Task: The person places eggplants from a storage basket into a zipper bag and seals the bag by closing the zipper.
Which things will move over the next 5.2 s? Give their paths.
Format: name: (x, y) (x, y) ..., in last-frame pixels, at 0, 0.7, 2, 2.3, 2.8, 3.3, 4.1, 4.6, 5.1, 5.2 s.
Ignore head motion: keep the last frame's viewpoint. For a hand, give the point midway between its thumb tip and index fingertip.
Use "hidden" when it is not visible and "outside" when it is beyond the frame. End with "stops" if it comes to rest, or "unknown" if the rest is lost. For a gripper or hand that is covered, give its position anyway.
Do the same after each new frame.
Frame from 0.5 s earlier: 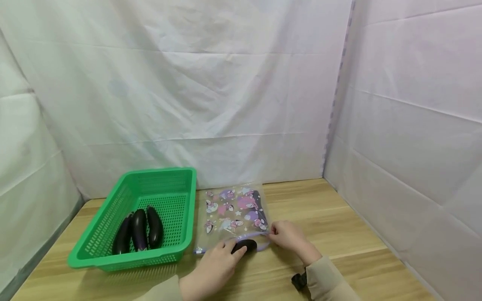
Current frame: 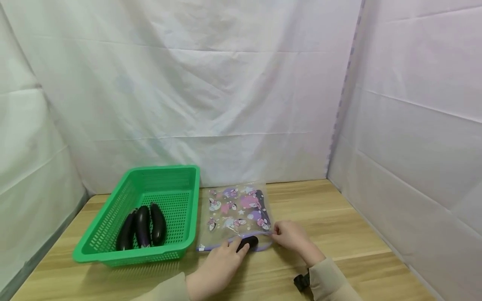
dark purple eggplant: (242, 249) (242, 246) (246, 245) (248, 244) (244, 241) (245, 238) (245, 240) (245, 240) (246, 238) (247, 236)
left hand: (242, 254) (241, 253) (246, 253) (248, 255) (242, 250) (243, 246) (241, 255) (237, 266) (241, 266) (243, 264)

